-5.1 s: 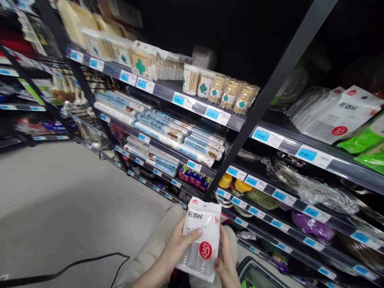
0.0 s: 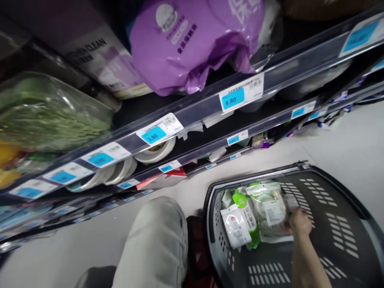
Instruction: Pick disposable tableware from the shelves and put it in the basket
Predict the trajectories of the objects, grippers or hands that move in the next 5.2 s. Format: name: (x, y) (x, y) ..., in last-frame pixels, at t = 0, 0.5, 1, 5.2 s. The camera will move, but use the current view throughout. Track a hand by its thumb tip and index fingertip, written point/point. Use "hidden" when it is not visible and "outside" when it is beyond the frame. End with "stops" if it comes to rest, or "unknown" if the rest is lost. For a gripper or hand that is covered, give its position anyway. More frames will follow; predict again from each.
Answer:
white pack of disposable cups: (292, 206) (296, 226) (304, 270) hidden

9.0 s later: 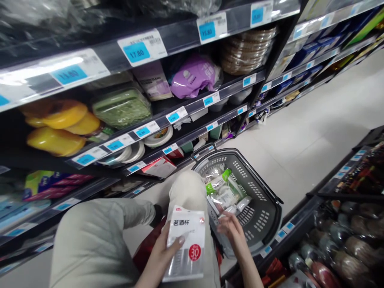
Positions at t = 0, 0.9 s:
white pack of disposable cups: (185, 244) (244, 215)
left hand: (183, 234)/(180, 222) (188, 223)/(183, 204)
right hand: (226, 220)/(223, 214) (240, 217)/(249, 223)

